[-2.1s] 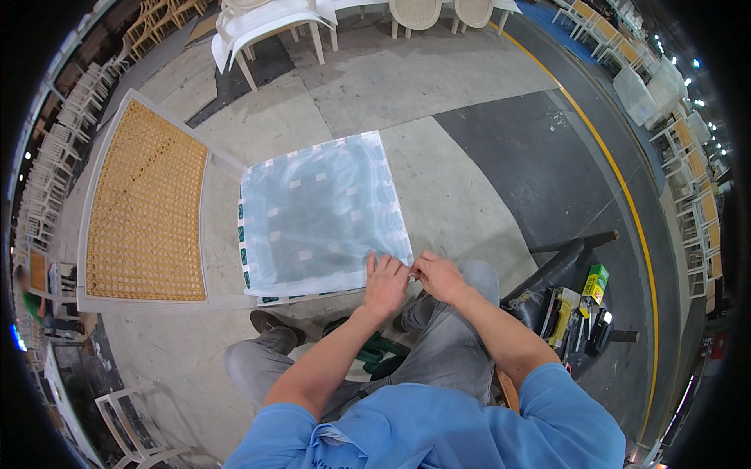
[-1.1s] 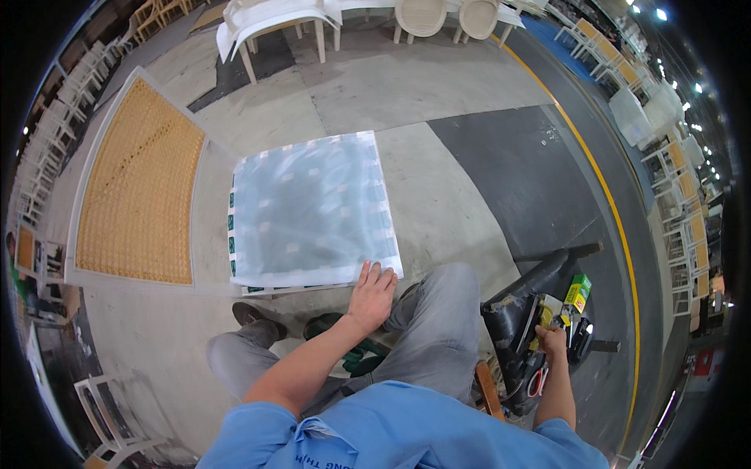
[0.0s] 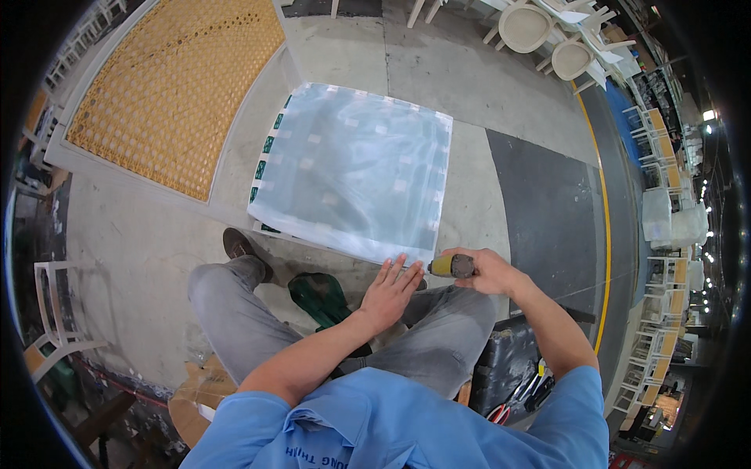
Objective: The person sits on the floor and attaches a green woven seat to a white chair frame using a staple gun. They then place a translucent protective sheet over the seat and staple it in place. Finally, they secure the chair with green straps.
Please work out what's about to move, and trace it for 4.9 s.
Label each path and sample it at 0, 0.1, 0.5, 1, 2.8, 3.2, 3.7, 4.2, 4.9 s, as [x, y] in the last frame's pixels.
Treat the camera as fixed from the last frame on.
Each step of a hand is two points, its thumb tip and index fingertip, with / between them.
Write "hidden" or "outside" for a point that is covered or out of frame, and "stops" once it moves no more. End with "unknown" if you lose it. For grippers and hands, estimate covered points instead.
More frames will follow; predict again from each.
white chair with woven cane back: [264, 158] [264, 158] [264, 158] [265, 145] [313, 122] [311, 117] stops
yellow pneumatic staple gun: [453, 266] [451, 267] [458, 245] [526, 274] [383, 286] [338, 274] [333, 276] [350, 269] [321, 238]
translucent white sheet: [354, 172] [356, 173] [357, 173] [354, 172] [365, 196] [358, 189] [356, 186] [363, 186] [355, 187]
left hand: [403, 294]/[422, 270] [403, 295]/[422, 270] [402, 295]/[421, 271] [310, 217]/[314, 227] [322, 239]/[313, 250] [323, 237]/[316, 246] [321, 236]/[313, 247] [294, 188]/[291, 196] [300, 212]/[292, 222]
right hand: [460, 286]/[444, 257] [458, 284]/[443, 256] [459, 263]/[451, 234] [514, 280]/[518, 253] [411, 296]/[384, 254] [373, 265]/[333, 262] [367, 268]/[328, 263] [373, 280]/[346, 245] [350, 258]/[324, 220]

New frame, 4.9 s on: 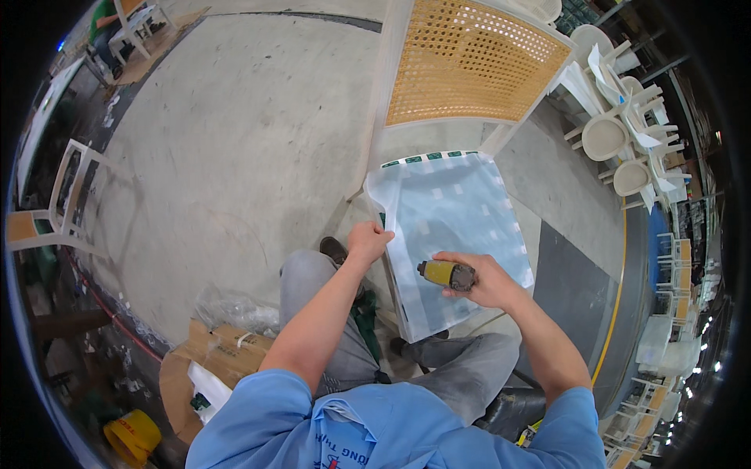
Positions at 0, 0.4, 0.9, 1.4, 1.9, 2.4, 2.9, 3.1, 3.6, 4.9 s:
yellow pneumatic staple gun: [448, 274] [424, 258] [419, 260] [463, 274] [452, 246] [410, 221] [439, 205] [461, 213] stops
left hand: [393, 235]/[381, 240] [394, 236]/[387, 240] [395, 234]/[384, 240] [397, 200]/[393, 205] [385, 203]/[376, 206] [386, 202]/[380, 206] [382, 199]/[378, 202] [384, 194]/[382, 198] [380, 192]/[380, 195] [378, 196]/[368, 198]
right hand: [445, 296]/[437, 257] [428, 277]/[408, 245] [425, 278]/[406, 246] [455, 293]/[453, 254] [448, 267]/[439, 228] [415, 242]/[393, 212] [429, 216]/[426, 203] [452, 202]/[454, 203] [399, 193]/[389, 186] [462, 193]/[469, 186]

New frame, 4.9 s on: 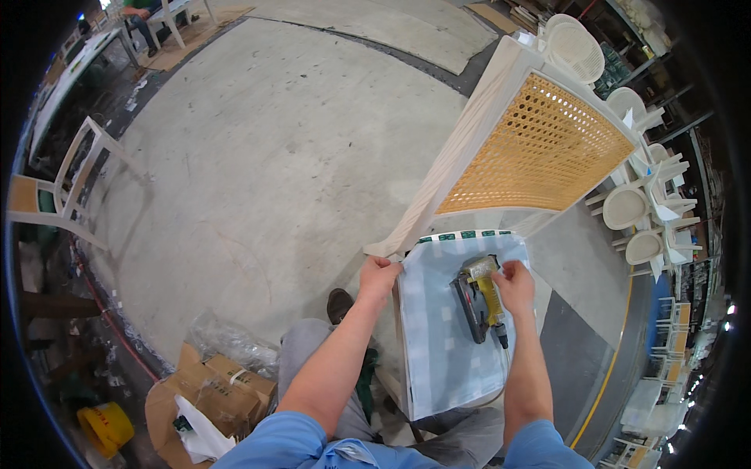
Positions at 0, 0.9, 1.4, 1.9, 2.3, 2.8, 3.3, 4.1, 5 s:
white chair with woven cane back: [472, 233] [472, 233] [472, 233] [472, 232] [477, 234] [476, 233] [474, 233] [449, 238] [435, 239]
yellow pneumatic staple gun: [480, 293] [435, 259] [431, 262] [471, 281] [449, 265] [445, 263] [451, 268] [497, 328] [497, 328]
translucent white sheet: [460, 320] [469, 326] [466, 325] [465, 320] [468, 323] [471, 321] [464, 317] [451, 325] [434, 323]
left hand: [402, 264]/[391, 263] [408, 263]/[400, 262] [406, 262]/[398, 261] [412, 253]/[379, 235] [405, 250]/[380, 237] [410, 249]/[382, 238] [397, 248]/[372, 235] [459, 250]/[455, 235] [476, 234]/[471, 231]
right hand: [489, 274]/[497, 267] [434, 286]/[431, 265] [431, 285]/[425, 259] [456, 275]/[456, 270] [428, 251]/[429, 251] [426, 251]/[427, 249] [432, 259]/[437, 253] [506, 307]/[509, 305] [483, 244]/[481, 234]

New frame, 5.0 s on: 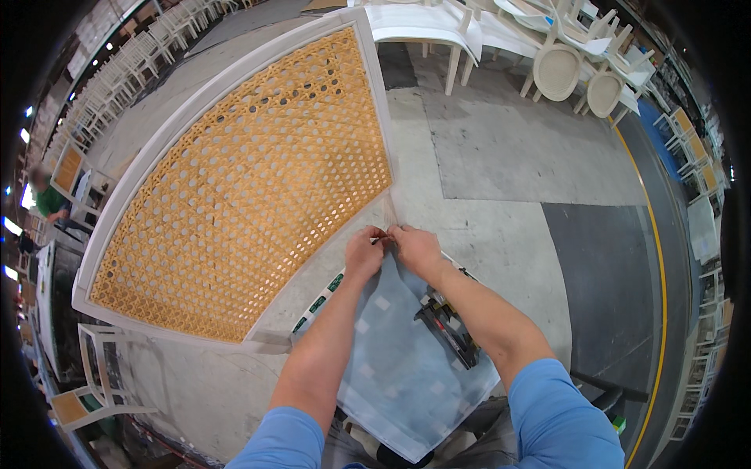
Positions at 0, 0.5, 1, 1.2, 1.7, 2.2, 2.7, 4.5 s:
white chair with woven cane back: [326, 287] [326, 287] [326, 287] [326, 287] [326, 287] [324, 289] [344, 279] [371, 245]
yellow pneumatic staple gun: [448, 325] [448, 325] [454, 317] [431, 278] [406, 248] [482, 251] [625, 450] [558, 457]
translucent white sheet: [397, 346] [403, 344] [414, 339] [410, 341] [410, 344] [418, 341] [417, 333] [421, 332]
left hand: [385, 237]/[381, 235] [380, 238]/[377, 240] [390, 234]/[389, 233] [382, 236]/[384, 237] [387, 235]/[389, 236] [383, 235]/[382, 238] [358, 252]/[355, 237] [154, 198]/[147, 187]
right hand: [398, 242]/[391, 233] [461, 273]/[469, 268] [451, 316]/[458, 291] [418, 277]/[426, 267] [389, 244]/[399, 241] [475, 256]/[481, 242] [643, 429]/[633, 427] [481, 347]/[451, 344]

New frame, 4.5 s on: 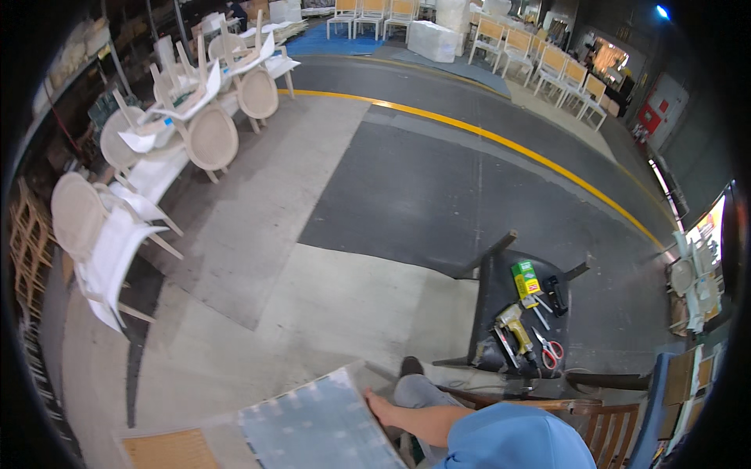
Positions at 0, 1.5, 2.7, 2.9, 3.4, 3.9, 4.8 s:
white chair with woven cane back: [244, 440] [391, 58] [385, 25] [384, 26] [375, 14] [375, 14] [378, 6]
translucent white sheet: [319, 430] [450, 90] [406, 31] [406, 29] [393, 19] [391, 16] [384, 11]
left hand: outside [252, 73]/[250, 86] [341, 11]/[340, 18] [337, 17]/[335, 24] [336, 5]/[335, 10] [339, 6]/[339, 10] outside
right hand: [363, 381]/[353, 398] [546, 147]/[528, 141] [458, 53]/[452, 56] [452, 46]/[446, 50] [427, 37]/[424, 39] [420, 28]/[418, 30] [405, 26]/[405, 29]

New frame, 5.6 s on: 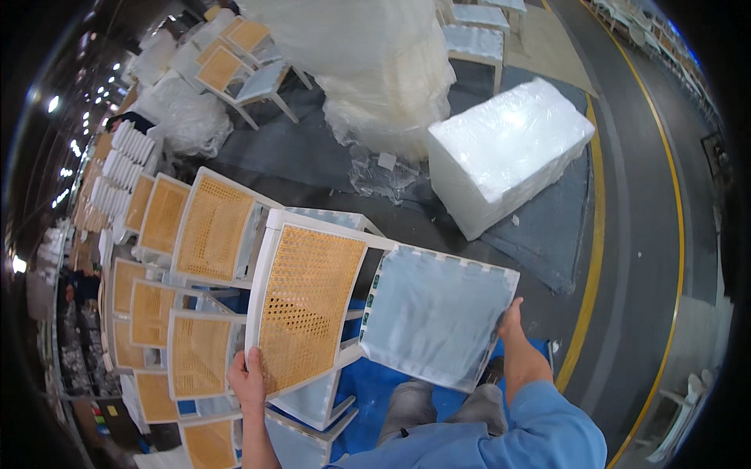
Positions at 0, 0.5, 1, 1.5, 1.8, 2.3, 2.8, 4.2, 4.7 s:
white chair with woven cane back: [368, 305] [369, 273] [386, 279] [503, 303] hidden hidden hidden hidden hidden
translucent white sheet: [438, 315] [430, 290] [448, 299] [502, 306] hidden hidden hidden hidden hidden
left hand: [253, 348]/[256, 361] [263, 304]/[268, 314] [281, 271]/[269, 278] [497, 288]/[476, 278] [586, 319]/[570, 309] [645, 291]/[634, 288] [704, 308]/[697, 305] unknown
right hand: [521, 291]/[501, 296] [503, 279]/[493, 287] [506, 416]/[501, 420] [534, 430]/[525, 437] [627, 390]/[621, 384] [601, 461]/[595, 462] [672, 394]/[667, 395] unknown

